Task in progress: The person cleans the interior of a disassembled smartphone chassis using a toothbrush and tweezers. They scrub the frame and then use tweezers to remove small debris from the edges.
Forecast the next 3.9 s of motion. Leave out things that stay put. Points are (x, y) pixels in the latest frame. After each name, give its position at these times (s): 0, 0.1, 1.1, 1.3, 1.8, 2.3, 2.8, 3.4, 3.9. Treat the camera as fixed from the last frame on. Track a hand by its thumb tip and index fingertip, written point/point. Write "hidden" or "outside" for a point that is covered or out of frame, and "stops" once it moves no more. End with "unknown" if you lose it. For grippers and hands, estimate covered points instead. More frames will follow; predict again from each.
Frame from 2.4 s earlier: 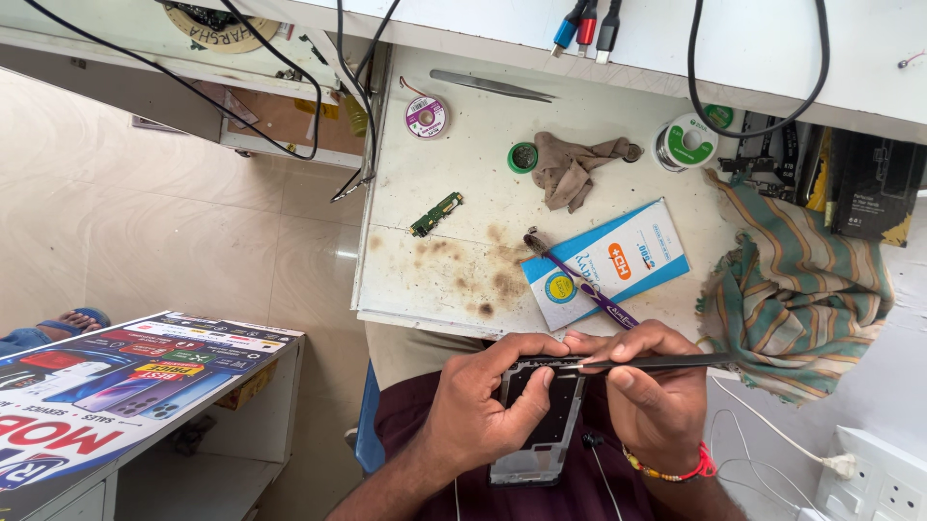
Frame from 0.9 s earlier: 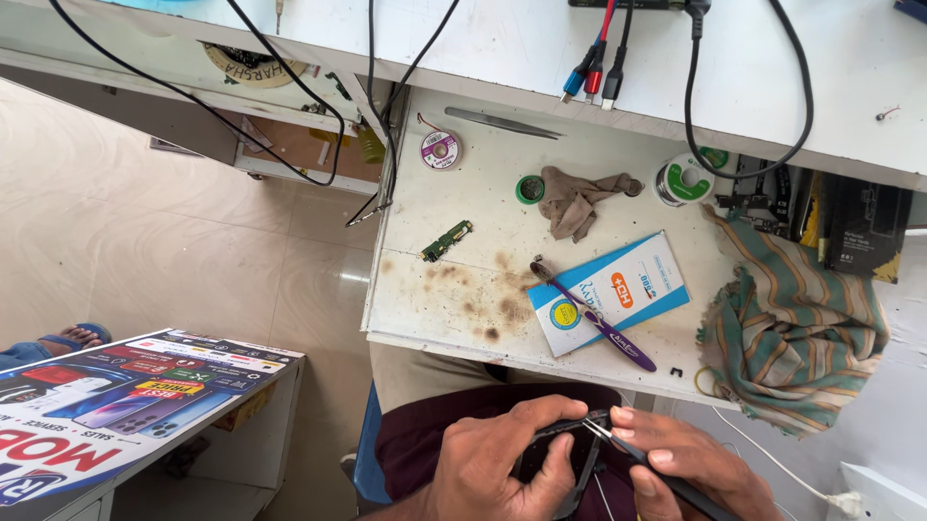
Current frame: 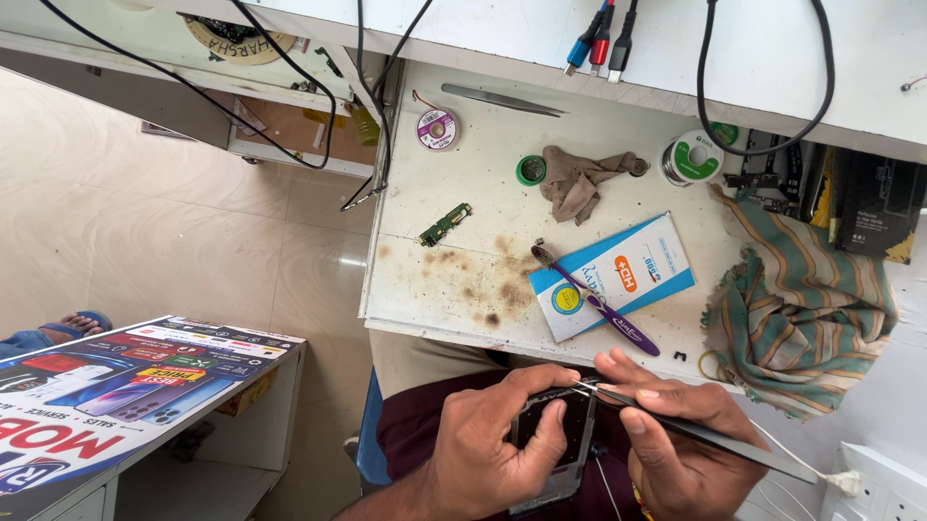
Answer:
black smartphone chassis: (556, 441) (557, 440) (566, 452) (566, 449) (516, 422) (515, 429) (537, 433) (531, 420) (540, 430)
long black tweezers: (695, 430) (695, 429) (708, 424) (710, 432) (688, 429) (685, 439) (661, 451) (656, 432) (660, 417)
left hand: (564, 406)/(565, 372) (564, 406)/(566, 373) (579, 417)/(583, 380) (579, 415)/(581, 379) (512, 385)/(512, 351) (517, 383)/(517, 353) (545, 394)/(548, 363) (545, 385)/(544, 352) (552, 394)/(555, 358)
right hand: (635, 404)/(644, 400) (633, 404)/(641, 399) (672, 420)/(670, 403) (662, 415)/(663, 404) (642, 388)/(654, 377) (648, 415)/(649, 390) (614, 418)/(611, 397) (602, 399)/(599, 376) (603, 397)/(598, 377)

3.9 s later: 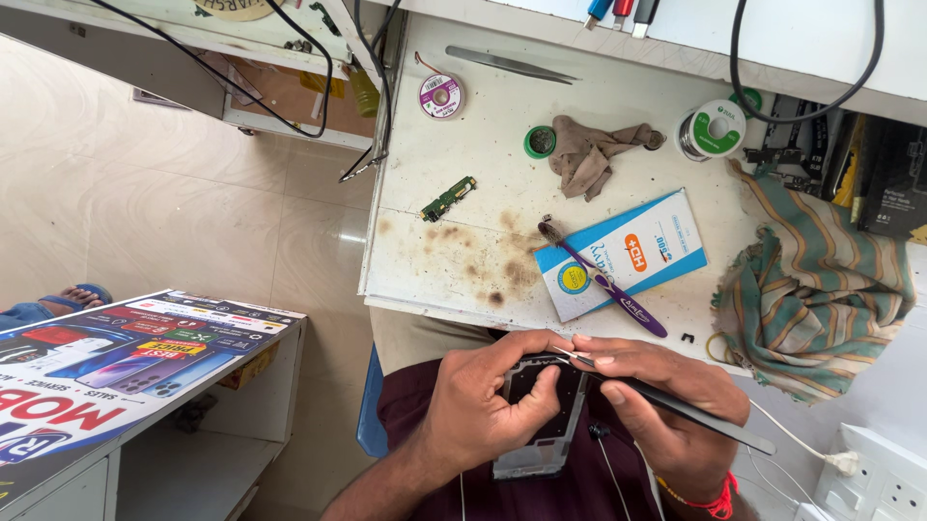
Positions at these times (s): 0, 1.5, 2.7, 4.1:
black smartphone chassis: (542, 412) (561, 441) (556, 447) (596, 436)
long black tweezers: (666, 402) (645, 437) (666, 448) (764, 430)
left hand: (555, 376)/(559, 340) (564, 413)/(570, 378) (568, 415)/(578, 381) (561, 488)/(559, 480)
right hand: (608, 381)/(603, 361) (632, 457)/(645, 424) (626, 430)/(628, 409) (774, 453)/(749, 432)

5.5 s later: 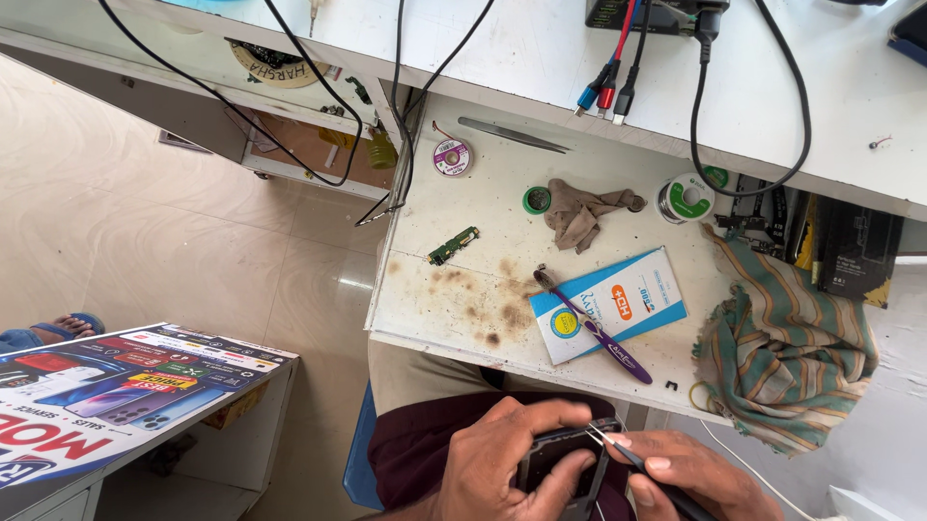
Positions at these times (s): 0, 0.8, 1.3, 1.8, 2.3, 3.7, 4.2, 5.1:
black smartphone chassis: (565, 476) (566, 466) (562, 463) (563, 466) (575, 486) (570, 480) (570, 485) (532, 467)
long black tweezers: (663, 483) (689, 453) (694, 461) (680, 443) (761, 435) (694, 485) (703, 466) (699, 324)
left hand: (586, 458)/(576, 411) (585, 455)/(569, 363) (584, 452)/(567, 361) (588, 454)/(578, 373) (576, 492)/(567, 454) (591, 462)/(580, 417) (594, 466)/(585, 421) (550, 440)/(555, 414)
right hand: (637, 469)/(660, 449) (632, 452)/(634, 435) (632, 443)/(638, 425) (645, 463)/(634, 449) (748, 444)/(734, 430) (652, 462)/(666, 443) (642, 454)/(647, 446) (687, 340)/(712, 342)

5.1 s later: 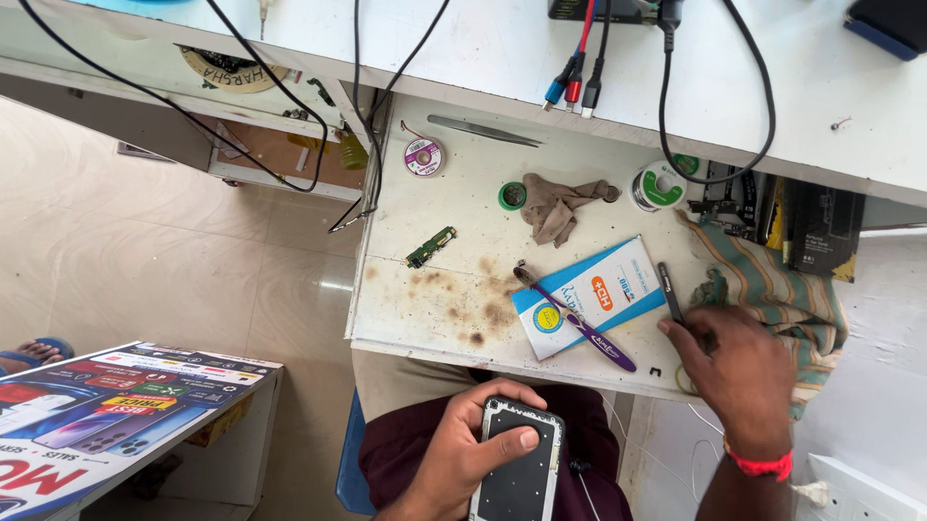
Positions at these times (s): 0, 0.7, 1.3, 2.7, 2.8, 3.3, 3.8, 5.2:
black smartphone chassis: (517, 466) (479, 405) (484, 402) (483, 397) (485, 397) (488, 400) (480, 398) (491, 406)
purple toothbrush: (574, 318) (569, 397) (527, 405) (544, 401) (538, 399) (523, 392) (523, 391) (516, 407)
left hand: (533, 438)/(538, 410) (471, 377)/(481, 321) (411, 366)/(498, 309) (410, 361)/(493, 311) (412, 364)/(494, 309) (420, 370)/(498, 311) (409, 371)/(484, 309) (423, 378)/(495, 317)
right hand: (666, 326)/(690, 326) (605, 418)/(596, 386) (552, 419)/(544, 382) (571, 422)/(562, 386) (567, 423)/(558, 386) (557, 425)/(547, 386) (555, 418)/(548, 380) (546, 421)/(531, 388)

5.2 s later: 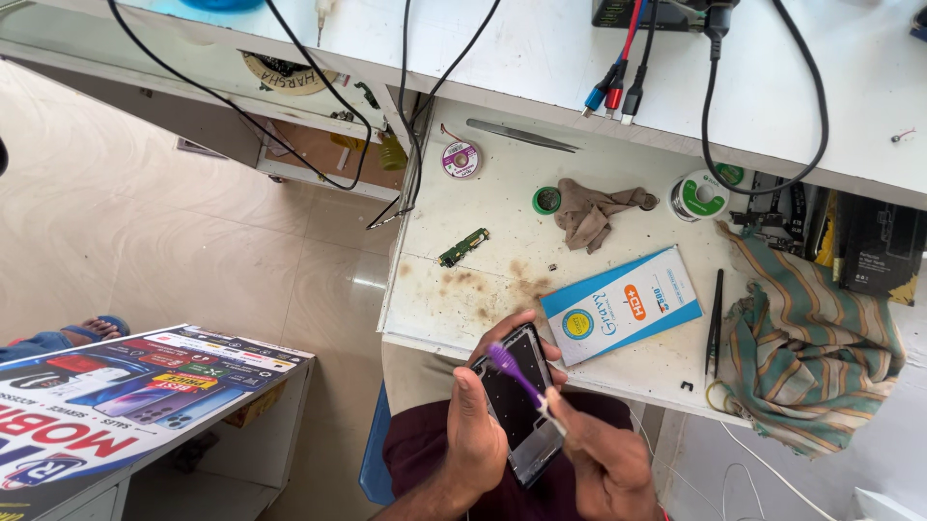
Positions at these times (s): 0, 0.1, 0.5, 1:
black smartphone chassis: (520, 405) (521, 407) (520, 397) (492, 389)
purple toothbrush: (545, 408) (554, 392) (537, 400) (638, 330)
left hand: (455, 373)/(526, 319) (459, 371)/(528, 322) (456, 356)/(531, 313) (423, 342)/(496, 308)
right hand: (573, 425)/(560, 392) (577, 419)/(562, 380) (568, 429)/(547, 393) (655, 368)/(672, 325)

